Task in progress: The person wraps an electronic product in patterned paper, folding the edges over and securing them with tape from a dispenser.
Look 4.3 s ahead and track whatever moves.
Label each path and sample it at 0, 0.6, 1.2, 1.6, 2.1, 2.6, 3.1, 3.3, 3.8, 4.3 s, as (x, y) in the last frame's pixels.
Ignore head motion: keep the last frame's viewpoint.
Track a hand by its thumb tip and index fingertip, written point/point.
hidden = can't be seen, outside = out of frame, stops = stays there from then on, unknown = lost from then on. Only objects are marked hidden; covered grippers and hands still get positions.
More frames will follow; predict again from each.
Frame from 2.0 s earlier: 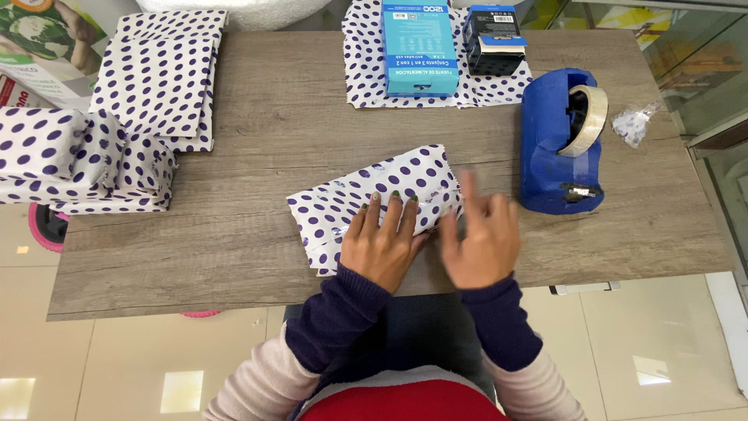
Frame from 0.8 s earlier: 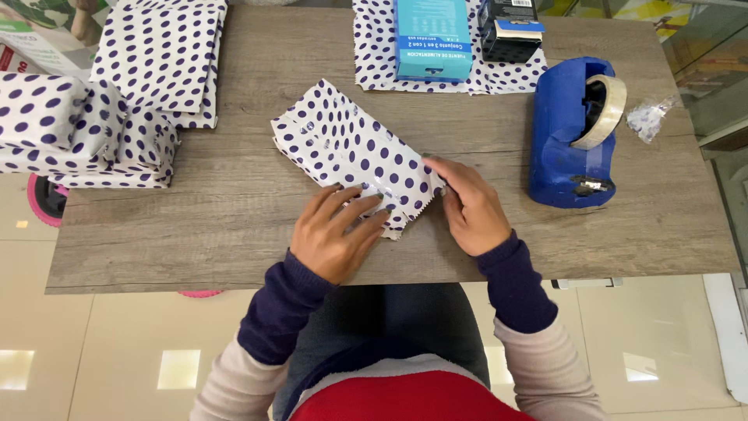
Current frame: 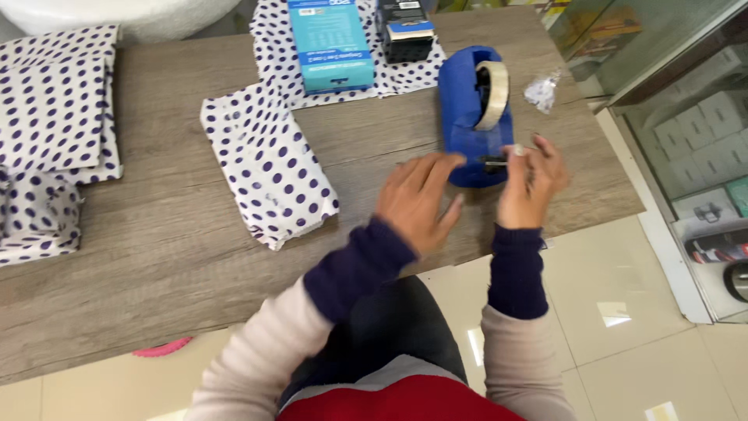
left hand: (457, 195)/(461, 158) (478, 176)/(477, 156) (474, 172)/(502, 159) (475, 172)/(502, 161) (447, 213)/(472, 189) (211, 171)/(196, 182) (237, 203)/(230, 158) (257, 237)/(266, 213) (260, 227)/(261, 228) (275, 248)/(259, 230)
right hand: (516, 147)/(507, 152) (507, 173)/(502, 188) (495, 171)/(490, 185) (487, 175)/(487, 188) (520, 215)/(556, 204) (337, 158)/(349, 106) (326, 200)/(319, 135) (324, 206)/(307, 158) (317, 200)/(307, 196) (323, 200)/(312, 196)

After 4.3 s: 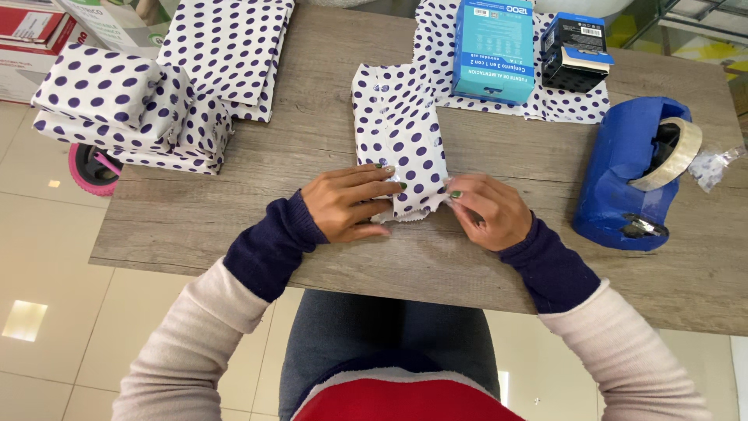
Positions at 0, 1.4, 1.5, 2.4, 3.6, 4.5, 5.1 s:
package wrapped in polka-dot paper: (400, 143) (394, 136) (393, 135) (383, 130) (387, 124) (380, 120) (378, 123)
left hand: (396, 232)/(385, 210) (394, 202)/(388, 204) (393, 200)/(389, 203) (392, 195)/(394, 195) stops
right hand: (449, 201)/(449, 194) (440, 184)/(473, 160) (437, 182)/(474, 156) (417, 217)/(441, 191) (443, 174)/(467, 169) (442, 168)/(476, 146) (436, 168)/(464, 149)

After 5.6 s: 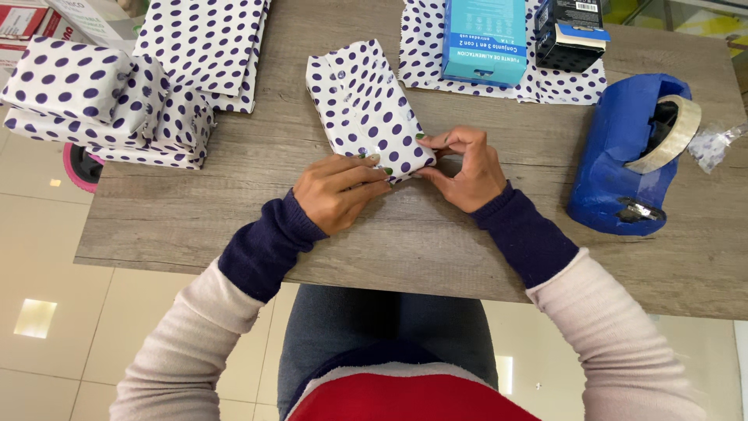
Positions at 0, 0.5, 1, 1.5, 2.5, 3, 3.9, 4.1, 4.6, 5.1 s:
package wrapped in polka-dot paper: (368, 113) (367, 108) (366, 107) (388, 180) (415, 239) (424, 253) (434, 240) (438, 243) stops
piece of clear tape: hidden hidden (485, 140) hidden hidden hidden (478, 248) (482, 238) hidden hidden
left hand: (379, 188)/(385, 190) (384, 183)/(392, 179) (387, 171)/(399, 164) (423, 283)/(428, 271) (422, 351)/(427, 340) (417, 334)/(441, 328) (427, 303)/(436, 275) (431, 317)/(445, 277) (433, 323)/(449, 283) (436, 322)/(445, 284)
right hand: (414, 167)/(449, 142) (432, 151)/(477, 102) (444, 187)/(467, 144) (417, 270)/(452, 233) (439, 307)/(447, 305) (458, 310)/(486, 292) (528, 363)/(473, 237) (481, 340)/(489, 235) (441, 309)/(495, 232) (458, 324)/(564, 233)

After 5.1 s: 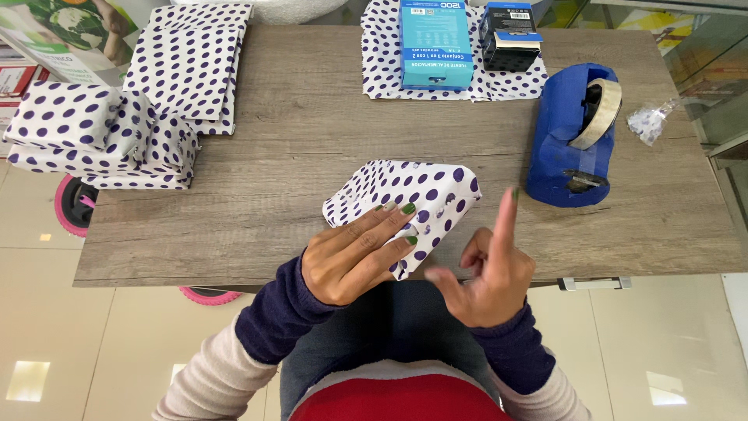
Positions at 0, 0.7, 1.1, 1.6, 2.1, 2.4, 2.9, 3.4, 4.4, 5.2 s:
package wrapped in polka-dot paper: (401, 207) (398, 205) (395, 203) (372, 182) (374, 178) (370, 179) (368, 188) (346, 182) (339, 169) (339, 169)
left hand: (403, 273)/(410, 243) (397, 278)/(415, 250) (398, 270)/(408, 255) (424, 253)/(434, 239) (412, 241)/(426, 199) (417, 235)/(433, 207) (435, 225)/(438, 195) (423, 212)/(413, 198) (569, 186)/(598, 175) (555, 226)/(589, 200)
right hand: (428, 281)/(507, 191) (538, 255)/(474, 180) (538, 233)/(490, 167) (476, 223)/(469, 193) (433, 245)/(453, 204) (434, 239)/(454, 205) (451, 245)/(469, 217) (604, 200)/(624, 191) (591, 197)/(584, 205) (601, 229)/(586, 232)

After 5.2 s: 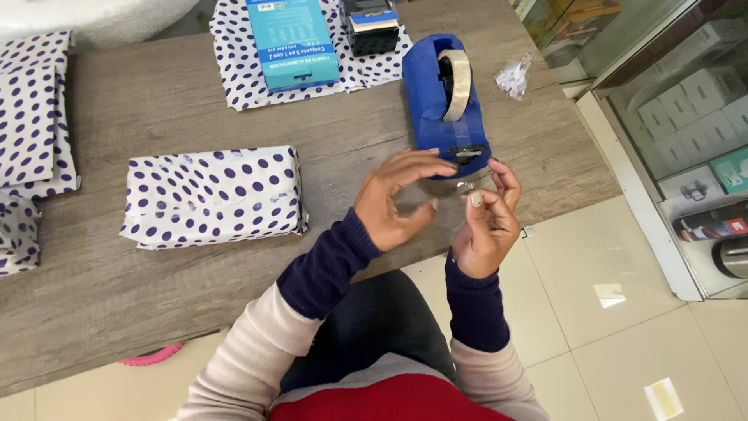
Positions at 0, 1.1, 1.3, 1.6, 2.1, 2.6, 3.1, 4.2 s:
package wrapped in polka-dot paper: (214, 196) (214, 196) (214, 196) (214, 196) (231, 198) (231, 217) (236, 221) (202, 210)
piece of clear tape: (465, 186) (414, 229) (413, 228) hidden hidden hidden hidden hidden
left hand: (435, 202)/(454, 171) (405, 225)/(408, 221) (404, 229)/(407, 224) (327, 247)/(295, 123) (289, 251)/(289, 141) (305, 265)/(249, 161) (309, 261)/(251, 161) (287, 243)/(275, 147)
right hand: (474, 195)/(466, 200) (422, 228)/(429, 211) (421, 222)/(424, 222) (492, 214)/(474, 214) (392, 242)/(390, 235) (292, 253)/(301, 245) (267, 263)/(286, 250) (391, 195)/(413, 165)

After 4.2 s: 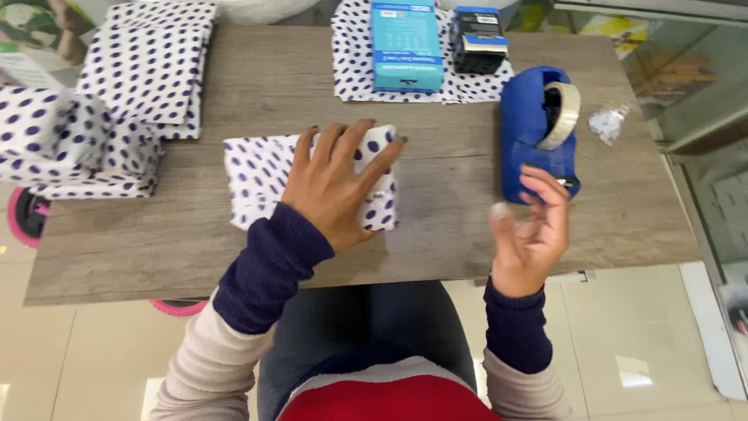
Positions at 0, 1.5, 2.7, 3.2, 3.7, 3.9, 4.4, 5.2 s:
package wrapped in polka-dot paper: (313, 181) (329, 153) stops
piece of clear tape: hidden hidden hidden hidden (374, 197) (360, 213) (358, 228) (356, 237)
left hand: (372, 229)/(397, 140) (541, 195)/(559, 172) (527, 191)/(565, 173) (454, 221)/(454, 189) (362, 193)/(359, 192) (341, 210)/(343, 212) (342, 228)/(348, 221) (341, 236)/(355, 233)
right hand: (498, 205)/(522, 183) (559, 203)/(549, 222) (545, 198)/(569, 197) (464, 196)/(462, 211) (391, 194)/(375, 204) (387, 199)/(368, 193) (371, 240)/(378, 229) (360, 235)/(375, 241)

